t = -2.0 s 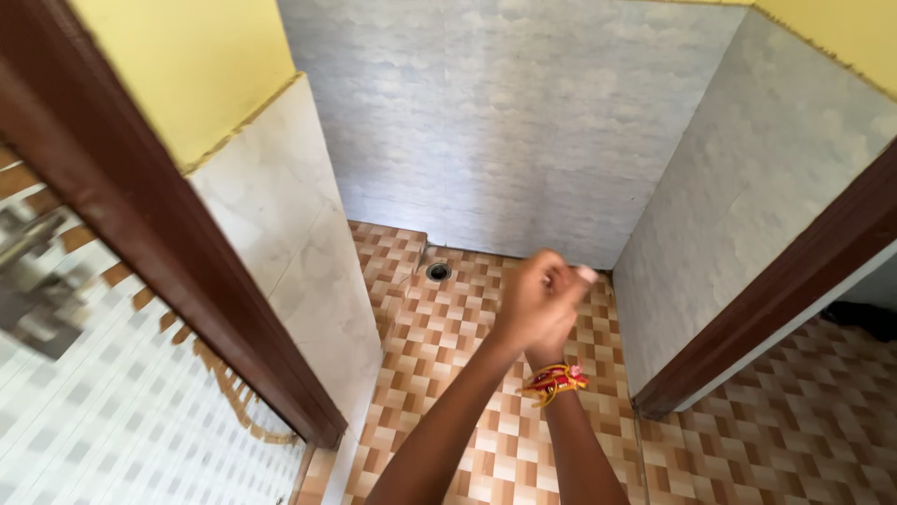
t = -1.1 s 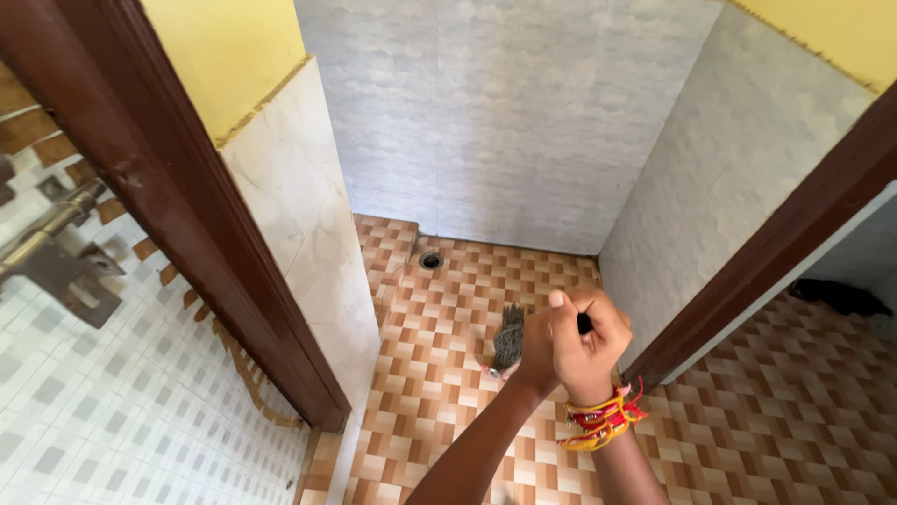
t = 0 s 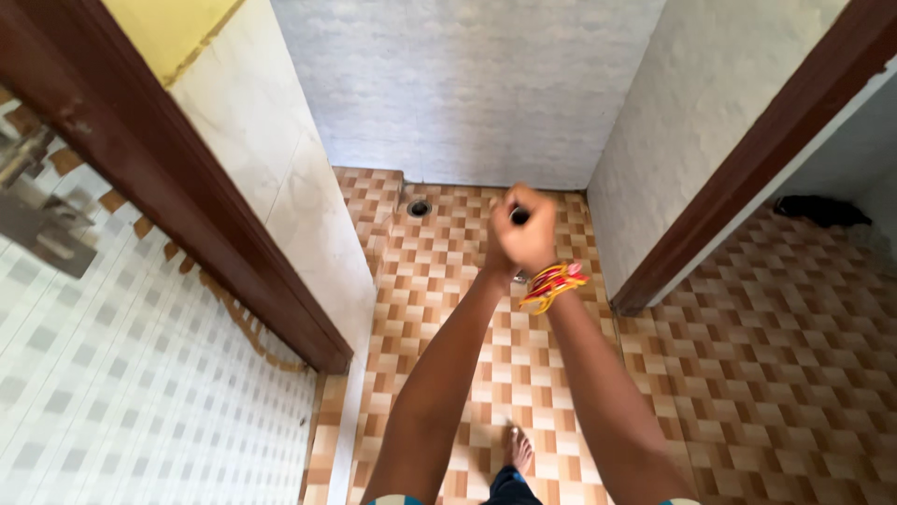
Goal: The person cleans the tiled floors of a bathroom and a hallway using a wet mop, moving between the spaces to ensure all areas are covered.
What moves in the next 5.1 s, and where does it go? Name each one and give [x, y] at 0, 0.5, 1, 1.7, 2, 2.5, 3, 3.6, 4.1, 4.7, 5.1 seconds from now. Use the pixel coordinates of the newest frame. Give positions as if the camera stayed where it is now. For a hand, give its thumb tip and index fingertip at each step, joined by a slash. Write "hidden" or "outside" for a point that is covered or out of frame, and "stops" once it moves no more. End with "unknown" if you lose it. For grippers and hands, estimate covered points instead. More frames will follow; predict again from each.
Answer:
string mop with metal handle: [520, 224] [500, 282] [524, 204] [541, 238] [540, 244] [520, 238] [527, 189] [536, 220] [519, 267] [526, 206] [511, 257]
left hand: [539, 208]/[536, 213] [571, 247]/[563, 246] [572, 204]/[568, 208] [553, 233]/[548, 232] [546, 245]/[553, 247] [543, 238]/[550, 254] [533, 217]/[546, 215] [558, 231]/[551, 224] [580, 256]/[571, 260] [538, 221]/[547, 227] [573, 238]/[564, 226]
right hand: [498, 201]/[509, 212] [534, 216]/[550, 233] [552, 180]/[560, 190] [522, 215]/[532, 230] [511, 220]/[527, 239] [517, 232]/[530, 242] [514, 202]/[521, 210] [512, 198]/[526, 215] [555, 230]/[566, 243] [530, 215]/[537, 223] [542, 211]/[551, 224]

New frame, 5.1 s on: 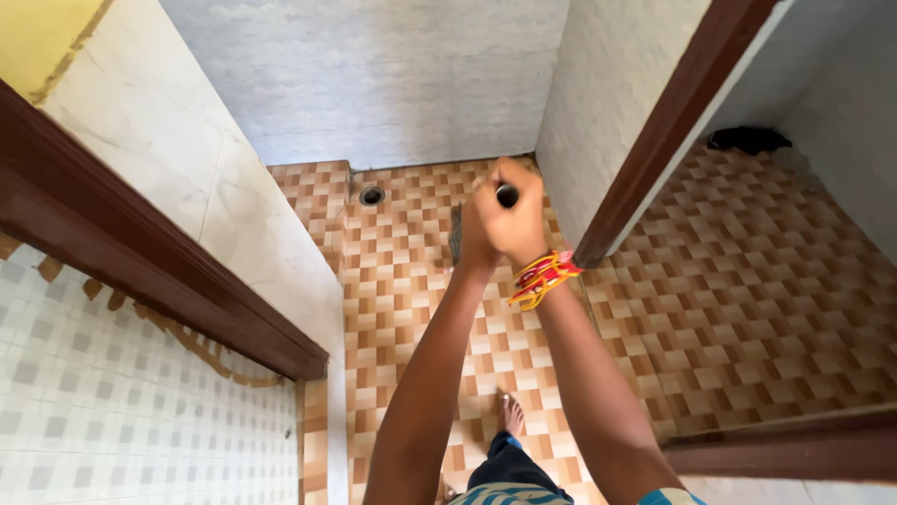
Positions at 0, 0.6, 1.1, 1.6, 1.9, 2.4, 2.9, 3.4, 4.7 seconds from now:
string mop with metal handle: [462, 236] [470, 269] [470, 198] [458, 241] [472, 277] [469, 232] [462, 155] [473, 271] [564, 152]
left hand: [520, 207]/[510, 196] [542, 216]/[529, 212] [522, 188]/[514, 185] [610, 335]/[616, 298] [668, 356]/[642, 293] [568, 176]/[547, 152] [517, 169]/[493, 147] [528, 250]/[520, 228] [604, 191]/[602, 197]
right hand: [484, 185]/[495, 197] [507, 191]/[520, 204] [499, 158]/[511, 168] [470, 211]/[480, 220] [504, 225]/[514, 241] [516, 214]/[521, 226] [481, 182]/[487, 188] [500, 198]/[517, 214] [660, 80]/[663, 86]

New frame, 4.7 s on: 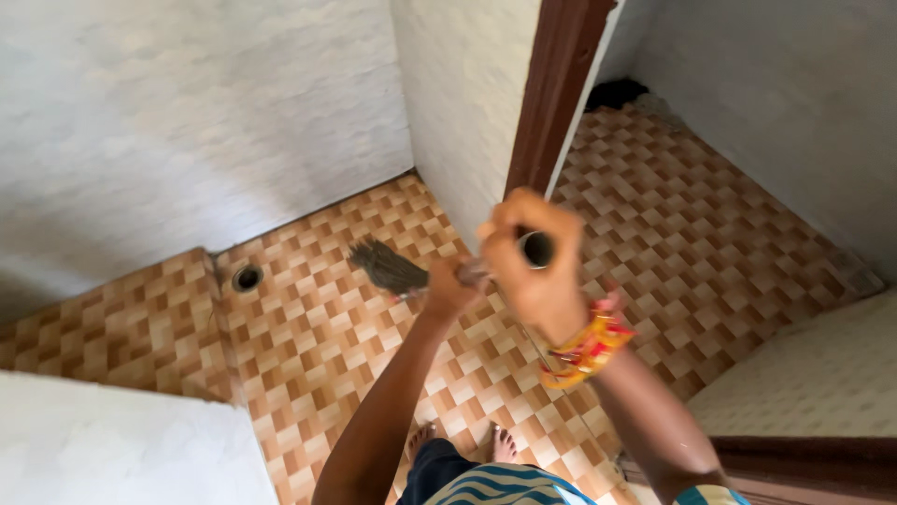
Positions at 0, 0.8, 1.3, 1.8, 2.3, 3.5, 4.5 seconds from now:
string mop with metal handle: [421, 281] [620, 241] [732, 159] [824, 97] [816, 60] [821, 83] [852, 57]
left hand: [488, 272]/[488, 276] [605, 275]/[618, 295] [731, 205]/[715, 211] [848, 139]/[857, 148] [821, 108]/[815, 110] [822, 129]/[812, 132] [870, 92]/[866, 107]
right hand: [497, 229]/[504, 238] [581, 270]/[586, 279] [714, 176]/[721, 188] [851, 115]/[854, 128] [808, 76]/[813, 85] [815, 108]/[824, 115] [887, 53]/[893, 64]

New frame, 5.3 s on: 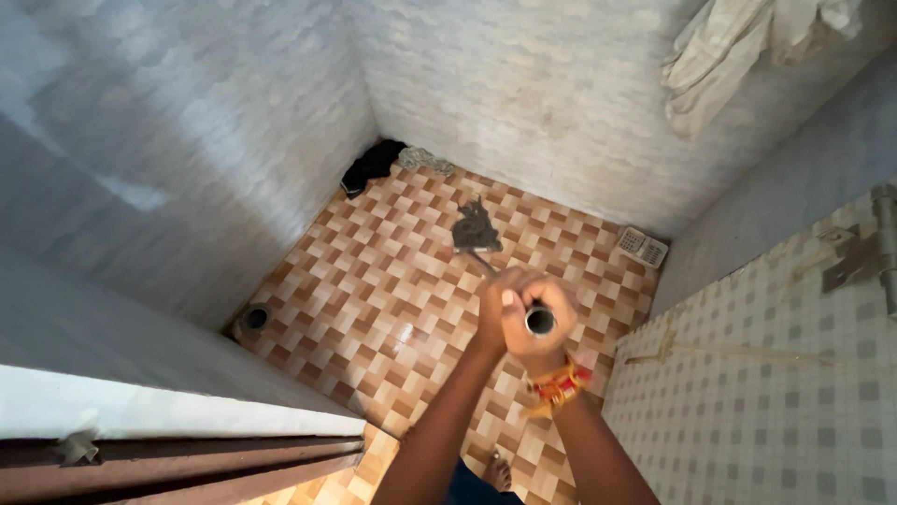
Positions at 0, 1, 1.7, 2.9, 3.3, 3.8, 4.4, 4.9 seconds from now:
string mop with metal handle: [482, 262] [476, 239] [469, 202] [461, 240] [453, 213] [442, 233] [447, 216] [445, 235]
left hand: [535, 294]/[533, 292] [508, 274]/[503, 277] [504, 221]/[500, 217] [486, 245]/[499, 245] [469, 218]/[476, 225] [494, 217]/[487, 220] [491, 210]/[483, 213] [515, 204]/[504, 203]
right hand: [513, 296]/[524, 305] [482, 286]/[494, 294] [475, 215]/[487, 224] [472, 252]/[484, 262] [450, 224]/[461, 234] [463, 206]/[476, 223] [463, 204]/[472, 217] [481, 180]/[489, 193]

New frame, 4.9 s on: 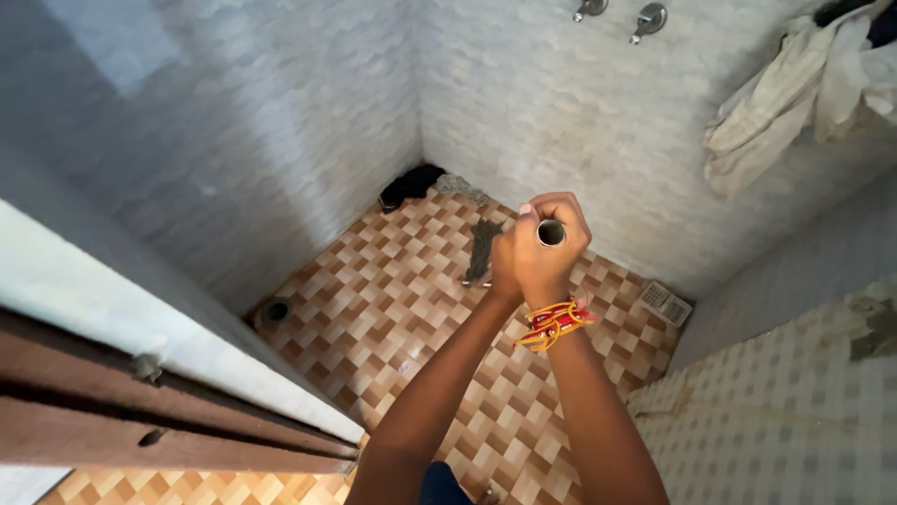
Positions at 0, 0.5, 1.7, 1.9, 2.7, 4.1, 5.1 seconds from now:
string mop with metal handle: [486, 255] [506, 257] [487, 243] [492, 244] [493, 234] [494, 247] [482, 227]
left hand: [554, 238]/[544, 236] [577, 234]/[570, 232] [541, 238]/[537, 242] [527, 248]/[529, 256] [506, 252]/[511, 263] [544, 277]/[547, 284] [519, 243]/[518, 248]
right hand: [530, 208]/[536, 220] [565, 205]/[572, 220] [521, 229]/[530, 243] [505, 247]/[514, 256] [504, 246]/[515, 258] [528, 274]/[538, 290] [502, 225]/[512, 237]

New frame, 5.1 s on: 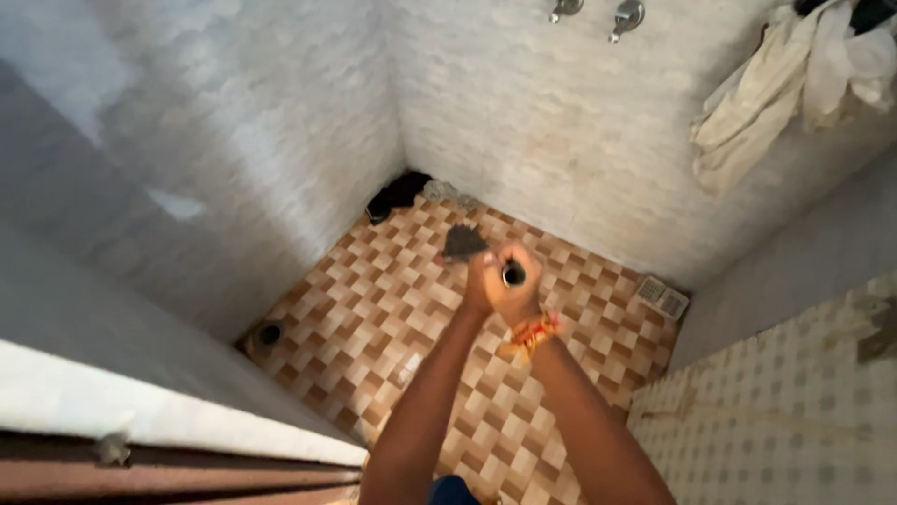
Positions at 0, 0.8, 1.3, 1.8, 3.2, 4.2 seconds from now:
string mop with metal handle: [469, 251] [461, 262] [462, 285] [455, 306] outside outside
left hand: [509, 263]/[508, 267] [528, 253]/[513, 246] [522, 282]/[510, 272] [527, 317]/[517, 301] outside outside
right hand: [490, 253]/[501, 265] [493, 240]/[503, 251] [494, 267]/[506, 281] [504, 306]/[525, 316] outside outside

